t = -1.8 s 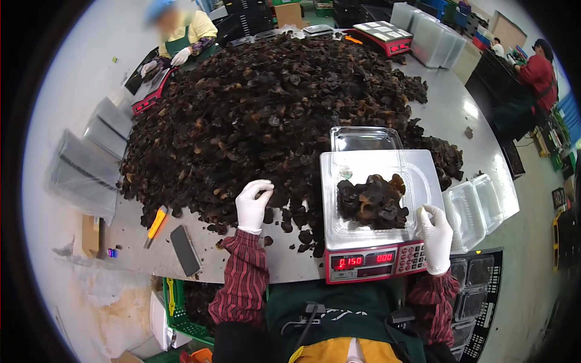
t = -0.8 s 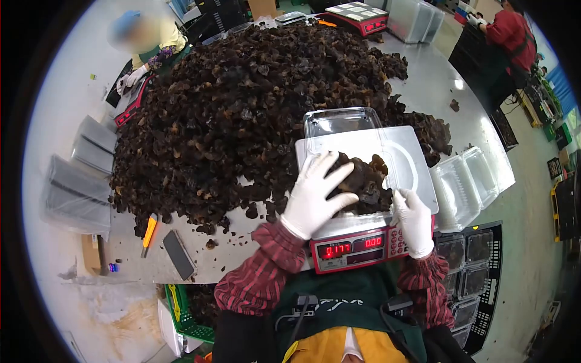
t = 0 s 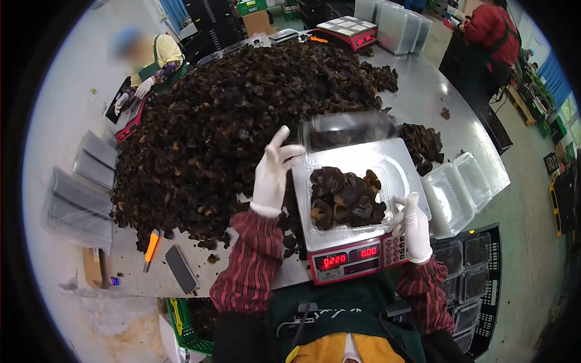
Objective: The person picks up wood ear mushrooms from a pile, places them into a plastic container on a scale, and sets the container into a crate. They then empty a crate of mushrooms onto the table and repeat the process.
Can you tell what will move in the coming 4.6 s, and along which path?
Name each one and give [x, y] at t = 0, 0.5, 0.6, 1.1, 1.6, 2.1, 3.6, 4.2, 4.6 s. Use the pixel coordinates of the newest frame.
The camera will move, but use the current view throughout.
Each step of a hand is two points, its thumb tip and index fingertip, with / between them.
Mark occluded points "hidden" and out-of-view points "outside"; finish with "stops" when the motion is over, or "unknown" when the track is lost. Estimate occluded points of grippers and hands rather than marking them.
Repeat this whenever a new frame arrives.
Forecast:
clear clamshell container full of mushrooms: [347, 196] [342, 196] [344, 198] [399, 219] [444, 299] hidden hidden hidden hidden
left hand: [265, 148]/[287, 130] [308, 228]/[303, 211] [310, 228]/[303, 216] [351, 248]/[346, 224] [301, 248]/[304, 233] [287, 248]/[291, 241] [248, 203]/[252, 194] [212, 272]/[217, 265] [275, 205]/[271, 204]
right hand: [410, 197]/[391, 204] [387, 211]/[382, 219] [387, 214]/[381, 220] [442, 246]/[442, 246] [459, 311]/[459, 314] [461, 218]/[467, 221] [441, 203]/[445, 209] stops

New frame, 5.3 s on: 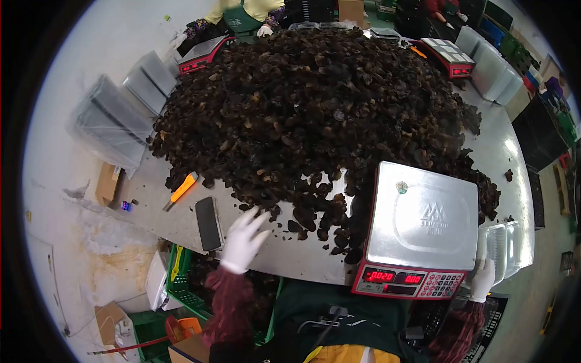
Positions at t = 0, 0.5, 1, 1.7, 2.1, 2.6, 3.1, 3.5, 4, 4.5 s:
left hand: [267, 234]/[264, 215] [328, 193]/[324, 172] [325, 199]/[333, 188] [285, 179]/[293, 174] [233, 262]/[233, 260] [254, 116]/[242, 124] [233, 124]/[226, 129] [209, 144]/[205, 135] [231, 129]/[222, 117] [220, 129]/[220, 126]
right hand: [482, 259]/[482, 264] [482, 257]/[482, 263] [482, 258]/[482, 264] [482, 259]/[482, 265] [483, 259]/[482, 266] [477, 265]/[481, 262] [482, 258]/[481, 264] [482, 257]/[482, 263] [472, 267]/[481, 261] [474, 266]/[480, 259]

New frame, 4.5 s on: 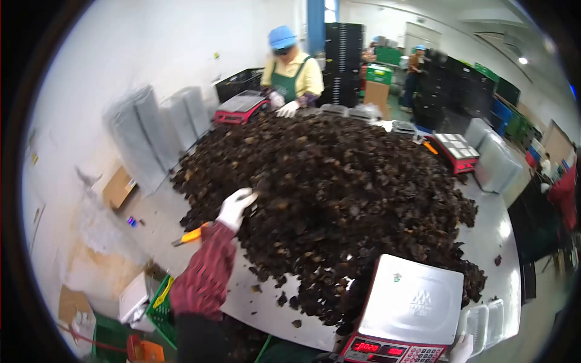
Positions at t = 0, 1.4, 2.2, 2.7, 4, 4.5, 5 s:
clear plastic clamshell container: [474, 329] [472, 327] [439, 303] [431, 306] stops
left hand: [252, 197]/[252, 193] [279, 312]/[277, 314] [280, 313]/[277, 313] [344, 333]/[346, 330] [313, 281]/[316, 273] [235, 302]/[238, 294] [337, 298]/[340, 294]
right hand: [455, 341]/[461, 335] [465, 335]/[466, 343] [437, 334]/[439, 334] [342, 360]/[337, 350] outside [466, 323]/[466, 319] [453, 320]/[457, 317]

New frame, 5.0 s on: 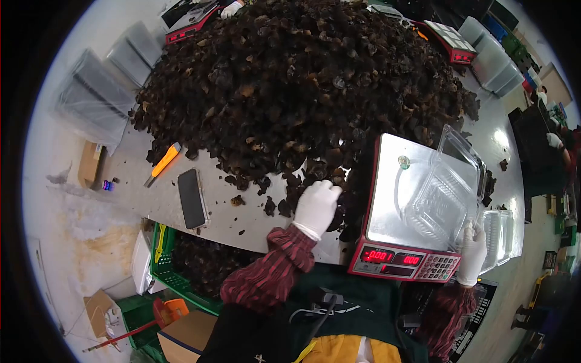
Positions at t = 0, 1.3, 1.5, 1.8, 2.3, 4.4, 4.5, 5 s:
clear plastic clamshell container: [442, 203] [426, 207] [429, 204] [423, 202] stops
handful of wood ear mushrooms: hidden hidden [364, 177] [426, 213] stops
left hand: [333, 196]/[337, 191] [290, 183]/[291, 178] [375, 186]/[380, 179] [425, 226]/[441, 203] [317, 187]/[315, 168] [297, 188]/[296, 169] [302, 173]/[298, 151] [269, 190]/[267, 174]
right hand: [471, 225]/[474, 223] [459, 229]/[460, 221] [455, 226]/[457, 219] [450, 227]/[452, 220] [479, 232]/[481, 225] [500, 254]/[501, 244] [490, 254]/[492, 245] [478, 236]/[477, 231]

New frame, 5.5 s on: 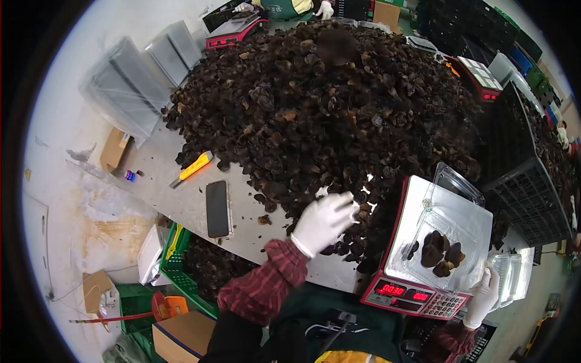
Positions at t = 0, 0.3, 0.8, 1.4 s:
left hand: [350, 222]/[355, 209] [338, 187]/[343, 172] [328, 219]/[330, 200] [326, 226]/[327, 202]
right hand: [487, 271]/[487, 266] [485, 273]/[486, 266] [478, 270]/[481, 266] [469, 266]/[469, 260]

